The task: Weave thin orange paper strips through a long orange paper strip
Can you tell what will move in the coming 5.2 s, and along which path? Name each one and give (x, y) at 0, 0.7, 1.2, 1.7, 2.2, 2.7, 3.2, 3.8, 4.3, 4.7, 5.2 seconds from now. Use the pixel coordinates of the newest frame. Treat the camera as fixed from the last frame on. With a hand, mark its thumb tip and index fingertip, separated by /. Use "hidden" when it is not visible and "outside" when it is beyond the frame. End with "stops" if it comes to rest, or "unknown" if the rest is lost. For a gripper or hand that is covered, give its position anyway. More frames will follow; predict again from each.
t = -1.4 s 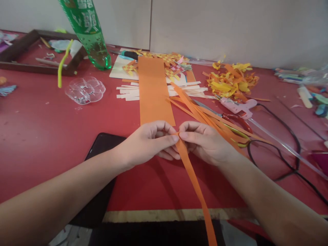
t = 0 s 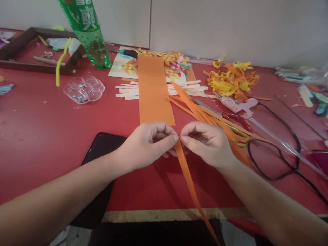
thin orange paper strip, split lengthwise: (192, 191) (195, 190) (199, 188) (199, 188) (199, 187) (201, 186) (191, 185) (194, 180) (194, 178) (198, 175) (190, 172)
left hand: (181, 137)/(178, 143) (179, 133)/(176, 141) (183, 134)/(176, 141) (184, 136)/(177, 143) (182, 135)/(175, 142) (181, 131)/(175, 140) (182, 136)/(179, 145) (181, 134)/(177, 143) (180, 130)/(176, 140) (186, 136)/(182, 143) (182, 137)/(176, 142)
right hand: (181, 136)/(184, 142) (180, 138)/(183, 140) (182, 134)/(186, 140) (183, 132)/(186, 138) (182, 134)/(188, 142) (183, 132)/(189, 141) (182, 134)/(186, 141) (184, 134)/(186, 140) (183, 134)/(189, 141) (187, 129)/(191, 137) (185, 133)/(189, 139)

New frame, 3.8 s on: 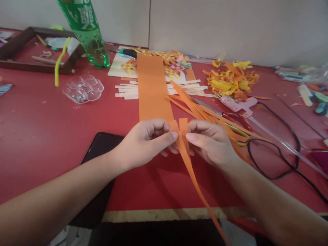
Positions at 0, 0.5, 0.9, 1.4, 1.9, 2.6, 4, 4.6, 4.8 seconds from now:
thin orange paper strip, split lengthwise: (194, 179) (193, 178) (197, 174) (189, 172) (188, 171) (186, 166) (184, 158) (185, 153) (186, 154)
left hand: (181, 133)/(177, 143) (179, 129)/(175, 139) (186, 135)/(181, 143) (181, 136)/(176, 141) (189, 141)/(180, 145) (183, 134)/(177, 141) (185, 140)/(180, 149) (182, 133)/(179, 146) (184, 139)/(181, 151)

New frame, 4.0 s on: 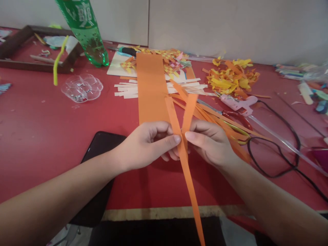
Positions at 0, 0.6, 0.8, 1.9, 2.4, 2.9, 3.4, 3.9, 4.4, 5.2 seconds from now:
thin orange paper strip, split lengthwise: (184, 157) (185, 151) (186, 152) (181, 146) (183, 142) (182, 143) (183, 141) (180, 137) (181, 139) (181, 134)
left hand: (185, 138)/(180, 148) (182, 132)/(179, 145) (183, 138)/(181, 150) (180, 136)/(178, 143) (181, 134)/(180, 142) (183, 137)/(179, 145) (184, 137)/(181, 148) (181, 133)/(176, 145) (184, 134)/(181, 146) (182, 131)/(180, 146)

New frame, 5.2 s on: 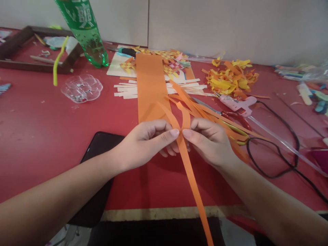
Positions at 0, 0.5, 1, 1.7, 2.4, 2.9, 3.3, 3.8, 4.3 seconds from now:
thin orange paper strip, split lengthwise: (180, 135) (179, 134) (178, 134) (179, 134) (176, 130) (175, 129) (175, 127) stops
left hand: (181, 131)/(179, 146) (179, 134)/(174, 146) (181, 135)/(178, 145) (185, 138)/(181, 147) (182, 136)/(179, 143) (182, 138)/(180, 146) (184, 135)/(180, 147) (184, 141)/(181, 147) (186, 141)/(183, 149)
right hand: (182, 131)/(191, 142) (181, 133)/(190, 145) (182, 132)/(186, 143) (182, 131)/(187, 142) (183, 132)/(190, 142) (181, 138)/(188, 146) (184, 131)/(187, 141) (183, 137)/(186, 147) (181, 130)/(185, 141)

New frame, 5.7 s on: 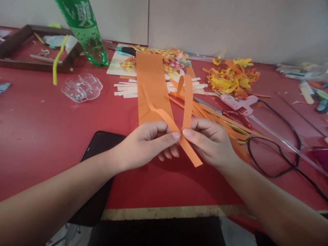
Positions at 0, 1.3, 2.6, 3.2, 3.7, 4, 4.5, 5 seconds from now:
thin orange paper strip, split lengthwise: (172, 123) (172, 120) (167, 113) (162, 111) (154, 113) (136, 109) (184, 99) (208, 108)
left hand: (183, 134)/(178, 146) (184, 139)/(180, 147) (181, 135)/(177, 148) (189, 153)/(181, 156) (178, 127)/(171, 143) (152, 100)/(150, 111) (142, 89)/(140, 99) (144, 94)/(143, 95)
right hand: (183, 131)/(188, 140) (182, 139)/(191, 149) (183, 131)/(189, 143) (178, 140)/(188, 146) (174, 154)/(186, 145) (176, 158)/(187, 148) (236, 121)/(252, 120) unknown

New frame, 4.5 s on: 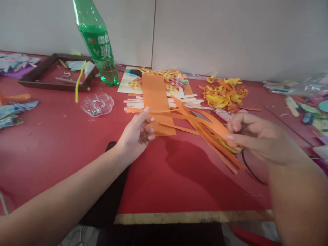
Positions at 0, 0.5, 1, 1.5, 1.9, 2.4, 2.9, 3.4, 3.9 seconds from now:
thin orange paper strip, split lengthwise: (184, 116) (203, 124) hidden hidden hidden hidden hidden hidden hidden
bunch of thin orange paper strips: (208, 133) (208, 133) (225, 132) (222, 132) (224, 133) (217, 134) (200, 131) (206, 134) (231, 114)
left hand: (150, 108)/(149, 115) (153, 112)/(151, 112) (163, 120)/(160, 122) (164, 120)/(161, 124) (164, 121)/(161, 124) (165, 120)/(161, 124) (165, 120)/(161, 124) (164, 122)/(162, 127) (169, 148)/(173, 133)

